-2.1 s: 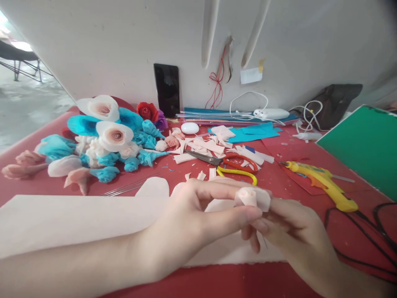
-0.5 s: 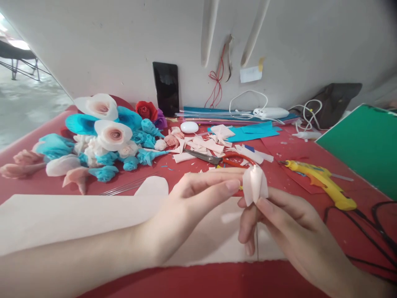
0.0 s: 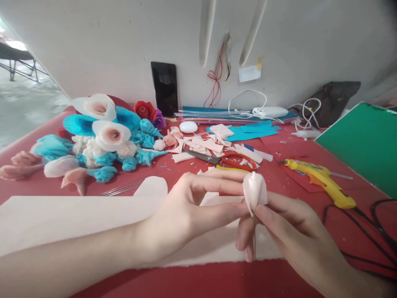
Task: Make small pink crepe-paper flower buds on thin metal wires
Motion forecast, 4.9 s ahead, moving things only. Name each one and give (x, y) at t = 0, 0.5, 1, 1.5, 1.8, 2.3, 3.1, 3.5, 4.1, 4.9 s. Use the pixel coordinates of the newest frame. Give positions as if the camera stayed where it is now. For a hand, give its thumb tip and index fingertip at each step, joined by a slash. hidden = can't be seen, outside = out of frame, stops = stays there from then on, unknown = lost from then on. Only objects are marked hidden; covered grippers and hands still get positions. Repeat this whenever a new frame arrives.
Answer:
pink crepe-paper flower bud on wire: (254, 192) (254, 196) (252, 194) (254, 195) (256, 195) (252, 194) (254, 195) (255, 197) (253, 196) (246, 199)
left hand: (253, 208)/(269, 216) (261, 211)/(268, 230) (256, 208)/(261, 216) (256, 207)/(248, 231) (260, 211)/(258, 238) (252, 210)/(258, 220) (253, 209)/(261, 230) (256, 213)/(268, 232) (255, 210)/(263, 235) (254, 213)/(256, 212)
right hand: (250, 210)/(238, 226) (246, 213)/(237, 239) (242, 217)/(237, 241) (245, 217)/(240, 244) (243, 216)/(238, 242) (244, 218)/(238, 230) (243, 223)/(236, 228) (241, 223)/(234, 232) (241, 218)/(236, 231) (252, 219)/(247, 236)

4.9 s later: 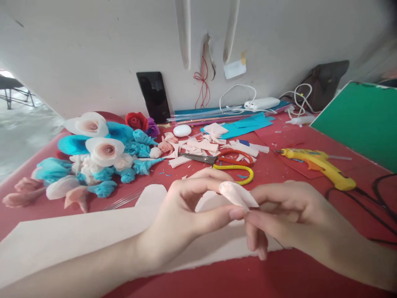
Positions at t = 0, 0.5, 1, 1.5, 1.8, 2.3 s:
pink crepe-paper flower bud on wire: (238, 196) (233, 217) (242, 224) (247, 227) stops
left hand: (245, 210)/(247, 208) (240, 220)/(245, 214) (234, 225)/(244, 224) (239, 226)/(246, 228) (235, 223)/(243, 232) (233, 223)/(240, 233)
right hand: (245, 215)/(242, 232) (249, 225)/(260, 242) (258, 233)/(257, 248) (261, 231)/(256, 243) (265, 233)/(255, 239) (251, 214)/(246, 217)

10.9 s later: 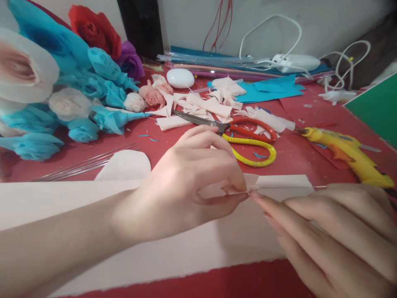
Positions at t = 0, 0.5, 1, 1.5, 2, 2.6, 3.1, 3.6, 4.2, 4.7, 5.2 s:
left hand: (246, 188)/(242, 199) (243, 189)/(242, 196) (243, 196)/(243, 200) (245, 192)/(247, 201) (246, 193)/(248, 203) (250, 197)/(248, 200) (254, 200)/(248, 198) (255, 196)/(257, 180) (251, 206)/(251, 195) (250, 200)/(249, 194) (246, 196)/(247, 193)
right hand: (279, 221)/(258, 201) (293, 212)/(280, 203) unknown

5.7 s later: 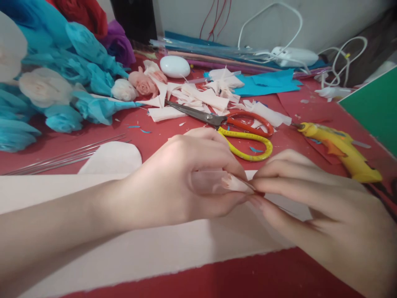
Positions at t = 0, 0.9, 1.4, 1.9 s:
pink crepe-paper flower bud on wire: (237, 184) (230, 186) (230, 177) (228, 173)
yellow hot glue gun: (338, 143) (338, 143) (338, 143) (329, 144)
left hand: (246, 193)/(245, 188) (240, 195)/(245, 196) (237, 184)/(243, 187) (226, 173)/(241, 180)
right hand: (251, 191)/(251, 199) (246, 191)/(247, 203) (248, 187)/(248, 191) (334, 145)/(336, 141)

